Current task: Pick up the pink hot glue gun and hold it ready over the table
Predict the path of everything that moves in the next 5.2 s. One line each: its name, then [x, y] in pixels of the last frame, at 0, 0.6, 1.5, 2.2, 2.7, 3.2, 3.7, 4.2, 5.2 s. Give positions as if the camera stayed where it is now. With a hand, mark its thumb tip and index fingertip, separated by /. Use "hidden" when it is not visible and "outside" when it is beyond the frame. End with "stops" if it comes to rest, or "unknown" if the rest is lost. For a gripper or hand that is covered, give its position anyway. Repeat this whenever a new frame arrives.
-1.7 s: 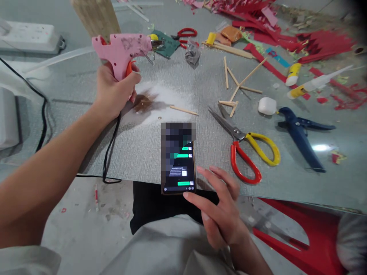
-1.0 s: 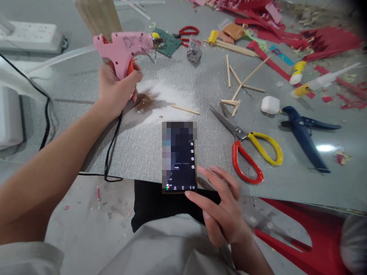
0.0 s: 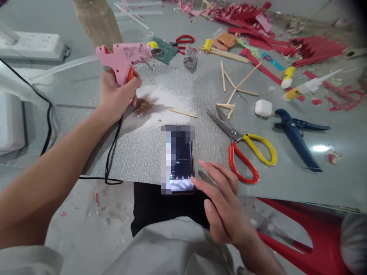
right hand: [211, 200]/[194, 181] [196, 149]/[186, 144] [194, 158]/[181, 151] [202, 157]/[186, 152] [203, 186]/[189, 176] [196, 175]/[182, 168] [195, 192]/[182, 186] [212, 157]/[193, 158] [206, 147]/[191, 135]

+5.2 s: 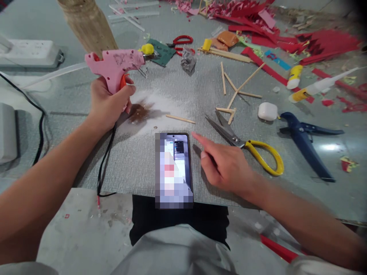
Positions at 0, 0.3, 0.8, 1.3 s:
pink hot glue gun: [114, 66] [114, 66] [114, 66] [91, 52]
left hand: [139, 84]/[130, 87] [140, 85]/[131, 86] [140, 85]/[130, 87] [123, 77]/[117, 74]
right hand: [204, 157]/[188, 143] [201, 171]/[185, 168] [200, 175]/[185, 171] [177, 207]/[194, 168]

